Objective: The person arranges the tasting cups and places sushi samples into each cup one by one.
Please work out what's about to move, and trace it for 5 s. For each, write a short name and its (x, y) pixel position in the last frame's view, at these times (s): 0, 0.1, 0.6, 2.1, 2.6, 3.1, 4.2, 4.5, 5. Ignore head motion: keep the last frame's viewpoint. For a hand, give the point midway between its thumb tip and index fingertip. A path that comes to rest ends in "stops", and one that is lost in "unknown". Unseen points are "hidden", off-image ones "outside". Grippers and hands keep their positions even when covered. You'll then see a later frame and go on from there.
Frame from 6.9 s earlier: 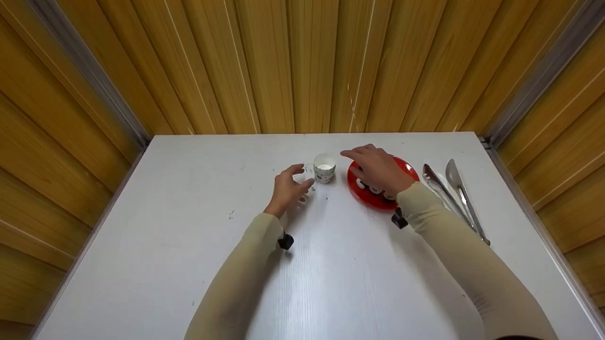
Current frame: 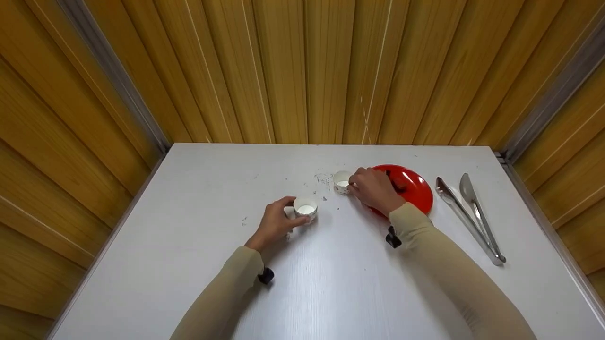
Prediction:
right hand: (355, 188) (355, 189) (355, 190) (347, 189) (335, 194) (323, 203) (320, 217) stops

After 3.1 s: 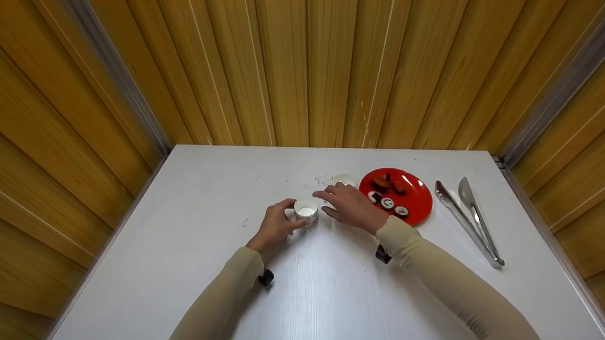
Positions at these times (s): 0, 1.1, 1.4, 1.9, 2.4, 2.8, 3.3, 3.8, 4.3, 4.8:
white patterned paper cup: hidden (305, 209) (305, 209) (305, 209) (305, 208) (306, 206) (305, 205) (306, 201) (308, 191) (307, 181)
right hand: (323, 205) (320, 219) (320, 219) (320, 219) (320, 218) (320, 217) (319, 215) (319, 211) (321, 199) (319, 189)

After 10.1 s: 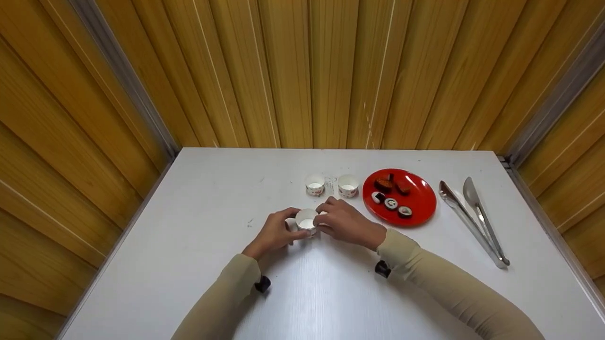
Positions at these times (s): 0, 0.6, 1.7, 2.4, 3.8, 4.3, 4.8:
white patterned paper cup: (307, 220) (307, 220) (307, 218) (308, 212) (339, 201) (344, 204) (348, 209)
right hand: (322, 231) (322, 231) (323, 229) (323, 221) (351, 212) (357, 215) (359, 218)

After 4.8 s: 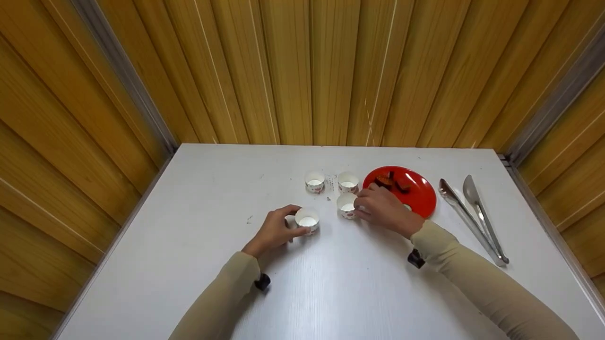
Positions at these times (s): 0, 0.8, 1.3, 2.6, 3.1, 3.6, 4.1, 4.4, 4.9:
stack of white patterned paper cups: (306, 221) (306, 222) (307, 222) (307, 225) (306, 226) (307, 227) (306, 229) (305, 230) (306, 234)
left hand: (312, 222) (312, 223) (313, 223) (312, 227) (313, 228) (313, 229) (312, 231) (312, 232) (312, 238)
right hand: (358, 216) (360, 219) (360, 218) (345, 213) (336, 216) (328, 224) (321, 231) (319, 236) (318, 240)

